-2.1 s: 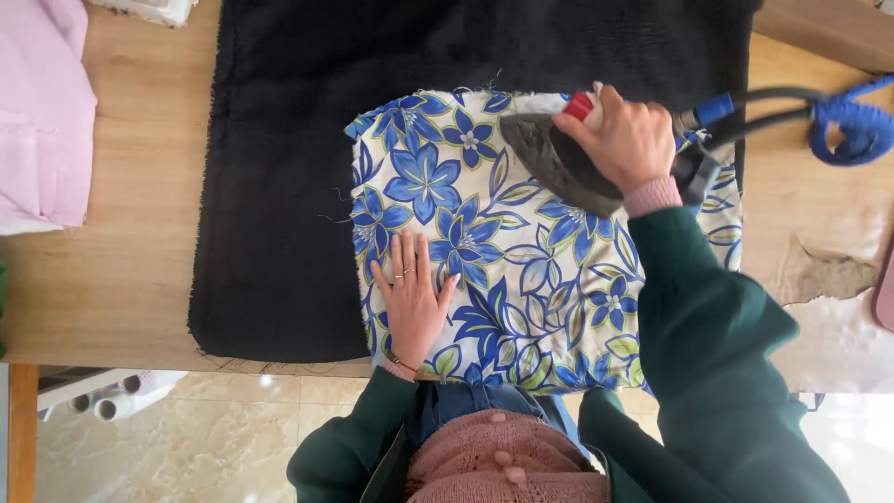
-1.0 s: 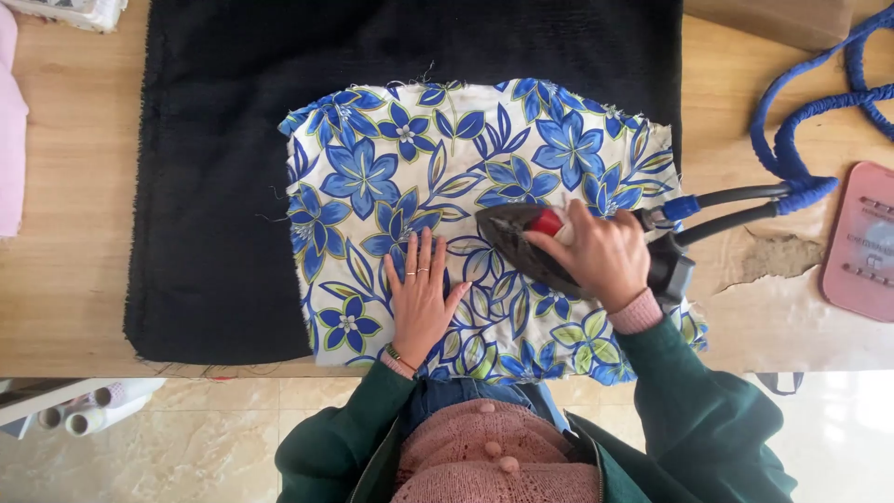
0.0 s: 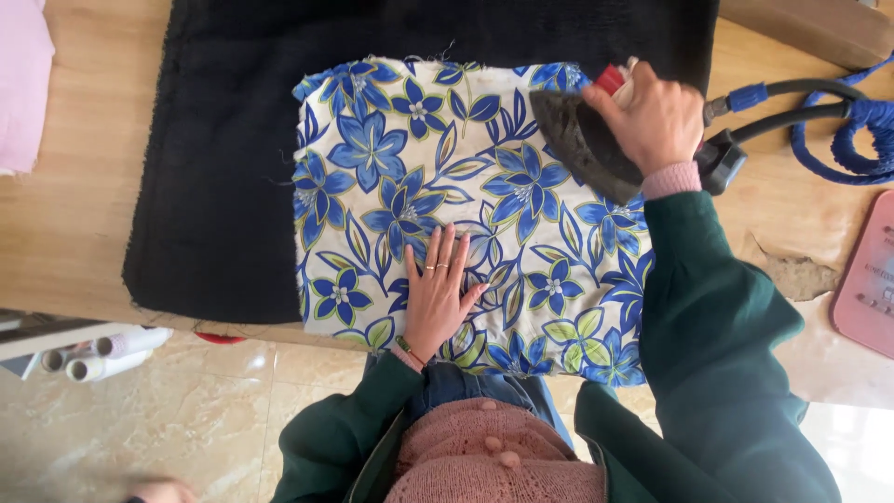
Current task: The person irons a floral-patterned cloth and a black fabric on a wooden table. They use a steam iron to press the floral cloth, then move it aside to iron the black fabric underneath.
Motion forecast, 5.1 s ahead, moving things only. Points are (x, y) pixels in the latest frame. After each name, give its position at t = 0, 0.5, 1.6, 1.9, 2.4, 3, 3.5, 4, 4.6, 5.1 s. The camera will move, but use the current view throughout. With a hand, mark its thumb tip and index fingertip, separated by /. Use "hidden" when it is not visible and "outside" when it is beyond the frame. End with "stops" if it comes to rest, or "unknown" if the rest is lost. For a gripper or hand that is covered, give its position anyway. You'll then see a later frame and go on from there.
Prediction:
steam iron with red handle: (631, 140) (621, 249) (624, 317) (629, 320) (635, 305) (651, 261) (603, 331) (595, 283) (486, 303) (456, 294)
blue and white floral cloth: (486, 217) (486, 217) (486, 217) (486, 217) (494, 219) (502, 186) (493, 196) (493, 211) (491, 221) (479, 222)
blue iron hose: (852, 129) (850, 143) (830, 209) (828, 221) (809, 223) (835, 213) (796, 227) (802, 222) (684, 210) (638, 202)
left hand: (490, 287)/(469, 236) (488, 284)/(466, 234) (484, 300)/(474, 255) (473, 369)/(476, 308) (453, 332)/(453, 324) (486, 205)/(484, 206) (440, 299)/(444, 303) (434, 351)/(438, 351) (432, 369)/(428, 364) (408, 373)/(409, 364)
right hand: (585, 90)/(638, 92) (565, 233)/(617, 224) (575, 332)/(621, 304) (583, 328)/(627, 299) (591, 295)/(636, 272) (602, 238)/(649, 224) (548, 338)/(594, 318) (533, 272)/(589, 256) (423, 306)/(468, 278) (394, 305)/(436, 269)

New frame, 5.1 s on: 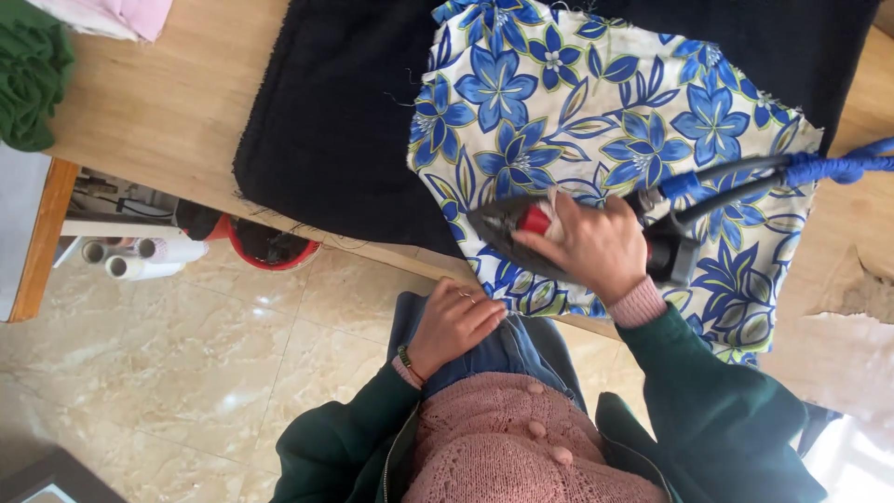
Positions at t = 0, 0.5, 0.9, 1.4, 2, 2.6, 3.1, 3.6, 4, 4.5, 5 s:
steam iron with red handle: (580, 239) (591, 197) (590, 203) (592, 232) (556, 136) (535, 200) (530, 194) (533, 68) (530, 148) (530, 104) (490, 189)
blue and white floral cloth: (608, 175) (604, 166) (608, 171) (606, 174) (609, 157) (599, 167) stops
blue iron hose: (835, 166) (831, 169) (837, 164) (837, 190) (780, 78) (719, 168) (726, 147) (733, 32) (724, 105) (719, 52) (658, 120)
left hand: (506, 311)/(506, 303) (421, 163)/(403, 159) (425, 169)/(409, 142) (429, 163)/(408, 136) (433, 220)/(409, 186) (410, 96)/(415, 78) (355, 22)/outside (403, 144)/(396, 92) (381, 155)/(358, 105) (324, 157)/(296, 117) (320, 198)/(288, 155)
right hand: (513, 239)/(560, 212) (535, 181)/(591, 170) (531, 188)/(589, 172) (538, 213)/(594, 207) (488, 123)/(541, 98) (489, 181)/(542, 170) (487, 170)/(542, 158) (485, 12)/(539, 10) (487, 130)/(542, 125) (478, 79)/(535, 73) (442, 188)/(493, 177)

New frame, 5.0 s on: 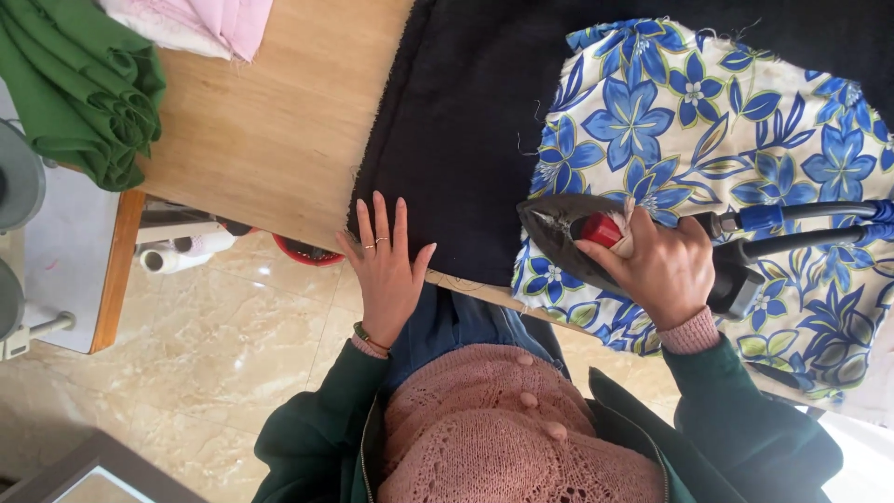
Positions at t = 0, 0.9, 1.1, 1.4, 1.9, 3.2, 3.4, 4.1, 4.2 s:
steam iron with red handle: (637, 250) (620, 278) (599, 271) (602, 273) (635, 277) (623, 279) (626, 269) (488, 243) (487, 243)
blue iron hose: (876, 219) (835, 242) (830, 211) (822, 215) (799, 235) (788, 240) (789, 236) (711, 183) (710, 184)
left hand: (436, 242)/(404, 199) (406, 244)/(364, 208) (411, 240)/(369, 204) (403, 244)/(358, 209) (374, 248)/(340, 220) (365, 255)/(337, 224) (363, 255)/(337, 225) (356, 251)/(338, 226) (355, 252)/(338, 227)
right hand: (579, 244)/(638, 236) (563, 289)/(610, 269) (543, 284)/(593, 271) (546, 286)/(601, 276) (579, 297)/(635, 280) (585, 297)/(613, 248) (588, 296)/(616, 246) (432, 256)/(461, 220) (432, 257)/(462, 221)

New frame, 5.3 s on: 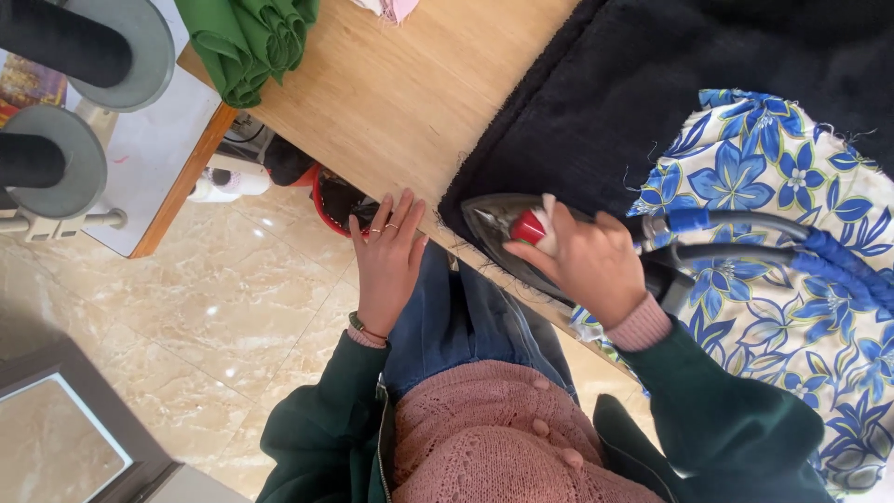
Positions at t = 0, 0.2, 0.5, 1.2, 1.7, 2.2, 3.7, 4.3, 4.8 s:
steam iron with red handle: (573, 253) (569, 248) (589, 268) (594, 209) (627, 278) (639, 202) (718, 213) (720, 279) (821, 406)
blue and white floral cloth: (761, 284) (761, 284) (761, 284) (761, 284) (761, 284) (761, 284) (761, 284) (761, 284) (776, 295)
blue iron hose: (842, 265) (840, 254) (864, 259) (873, 228) outside outside outside outside outside
left hand: (426, 232)/(424, 200) (426, 231)/(425, 201) (441, 218)/(434, 199) (442, 211)/(435, 215) (458, 214)/(453, 206) (518, 265)/(516, 230) (510, 266)/(509, 224) (577, 250)/(575, 230) (716, 134)/(713, 138)
right hand: (510, 250)/(550, 211) (508, 247)/(544, 215) (526, 267)/(566, 239) (533, 193)/(579, 173) (567, 272)/(616, 243) (577, 176)/(637, 165) (673, 172)/(726, 181) (672, 255)/(719, 230) (806, 386)/(855, 354)

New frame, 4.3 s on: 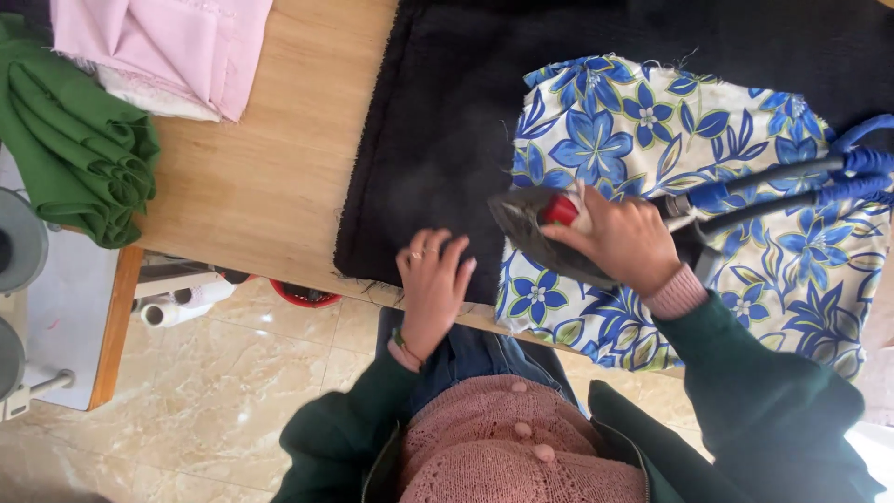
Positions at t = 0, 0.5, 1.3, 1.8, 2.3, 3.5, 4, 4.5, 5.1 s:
steam iron with red handle: (601, 238) (743, 321) (645, 185) (617, 121) (615, 138) (611, 116) (608, 111) (611, 262) (558, 292)
blue and white floral cloth: (691, 224) (691, 224) (585, 354) (552, 351) (124, 55) (188, 24) stops
blue iron hose: (859, 168) outside outside (870, 125) (872, 134) (874, 128) (872, 78) (849, 190) (784, 228)
left hand: (472, 258)/(466, 240) (552, 110)/(550, 115) (556, 369)/(561, 335) (537, 328)/(554, 338) outside (477, 97)/(473, 54) (470, 295)/(472, 247) (449, 303)/(453, 257) (413, 319)/(406, 272)
right hand: (549, 232)/(585, 193) (719, 307)/(756, 259) (599, 168)/(648, 143) (566, 81)/(619, 79) (563, 103)/(610, 91) (560, 71)/(617, 85) (557, 75)/(602, 41) (556, 266)/(595, 240) (499, 310)/(531, 282)

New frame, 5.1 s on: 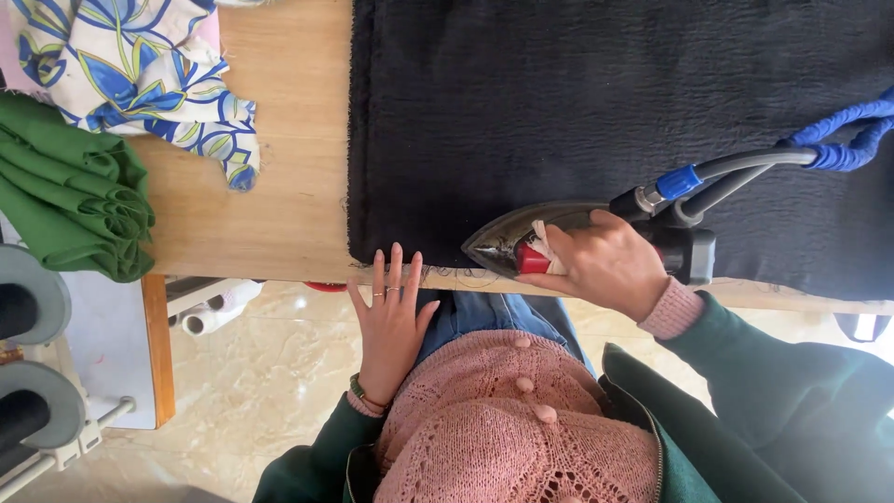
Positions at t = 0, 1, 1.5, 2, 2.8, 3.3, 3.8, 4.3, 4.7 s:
steam iron with red handle: (587, 249) (594, 229) (575, 214) (591, 225) (535, 229) (487, 240) (597, 166) (742, 233) (744, 215)
blue iron hose: (845, 137) outside outside outside (798, 84) (729, 84) (879, 36) outside outside
left hand: (439, 298)/(422, 254) (583, 255)/(576, 210) (560, 243)/(548, 193) (586, 231)/(570, 187) (458, 336)/(440, 323) (454, 332)/(438, 323) (555, 292)/(526, 256) (568, 290)/(544, 248) (578, 283)/(561, 240)
right hand: (526, 278)/(556, 242) outside outside unknown

